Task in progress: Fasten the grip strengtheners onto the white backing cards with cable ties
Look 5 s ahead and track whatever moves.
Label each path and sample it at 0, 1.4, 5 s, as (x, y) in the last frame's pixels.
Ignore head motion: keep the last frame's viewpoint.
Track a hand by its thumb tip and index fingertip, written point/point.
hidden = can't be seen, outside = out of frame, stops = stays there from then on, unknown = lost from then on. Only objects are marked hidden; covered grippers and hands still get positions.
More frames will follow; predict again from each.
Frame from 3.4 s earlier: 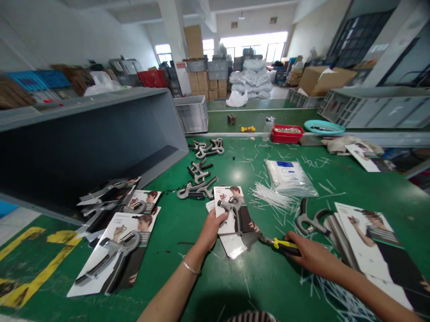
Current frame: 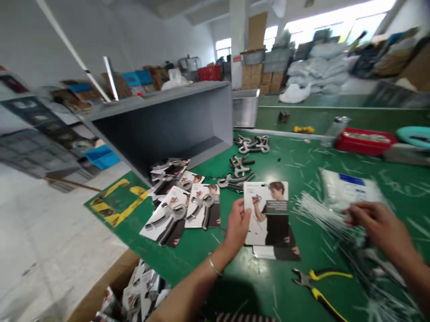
white printed backing card: (266, 213) (262, 226) (254, 224)
small bunch of white cable ties: (344, 213) (286, 222) (260, 221)
right hand: (354, 209)/(352, 210) (281, 220)/(277, 217) (261, 227)/(258, 230)

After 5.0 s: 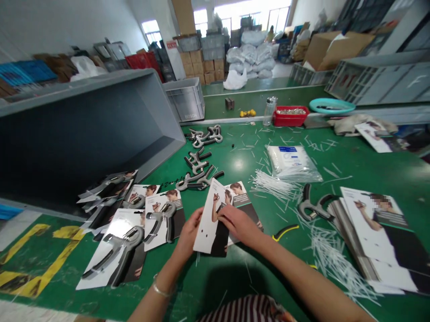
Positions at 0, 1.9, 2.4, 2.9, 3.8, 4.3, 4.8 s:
white printed backing card: (215, 218) (224, 219) (228, 225) (232, 233) (254, 255) (235, 227) (240, 224)
small bunch of white cable ties: (220, 213) (248, 213) hidden hidden (248, 226) (225, 201) (227, 203)
right hand: (221, 218)/(220, 222) (250, 204)/(252, 210) unknown

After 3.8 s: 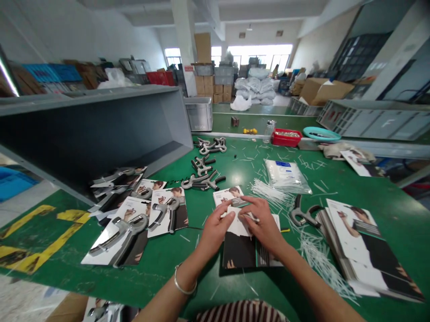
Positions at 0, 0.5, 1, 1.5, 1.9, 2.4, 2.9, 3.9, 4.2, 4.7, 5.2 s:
white printed backing card: (251, 239) (235, 219) (239, 216) (240, 218) (238, 219) (230, 204) stops
gray and black grip strengthener: (212, 182) (212, 182) (212, 182) (212, 182) (212, 182) (212, 179) (231, 169) (232, 208) stops
small bunch of white cable ties: (247, 215) (228, 196) (229, 199) (229, 201) (227, 207) (232, 216) (234, 217) hidden hidden hidden hidden
left hand: (235, 212)/(236, 206) (220, 212)/(221, 212) (219, 207)/(222, 209) (223, 209)/(228, 212) (219, 202)/(221, 198) (219, 214)/(214, 216) (223, 216)/(218, 218) (227, 196)/(231, 194) (233, 200)/(235, 200) stops
right hand: (242, 215)/(241, 216) (227, 199)/(229, 201) (229, 196)/(230, 199) (231, 198)/(229, 200) (225, 208)/(225, 206) (225, 179)/(221, 178) (236, 166)/(235, 167) (238, 211)/(237, 213) (236, 201)/(236, 204) (234, 205)/(234, 209) (234, 203)/(234, 207)

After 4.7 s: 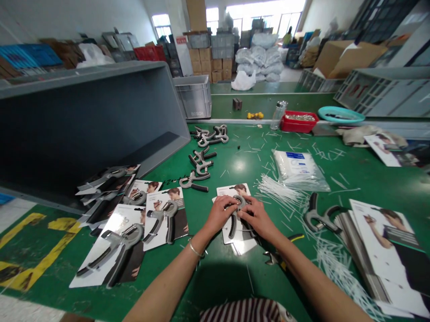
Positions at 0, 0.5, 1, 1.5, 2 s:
left hand: (237, 205)/(240, 205) (238, 208)/(240, 208) (244, 220)/(245, 224) (233, 237)/(229, 232) (230, 229)/(233, 228)
right hand: (239, 213)/(239, 215) (239, 209)/(239, 214) (243, 209)/(240, 205) (241, 234)/(242, 235) (234, 228)/(234, 229)

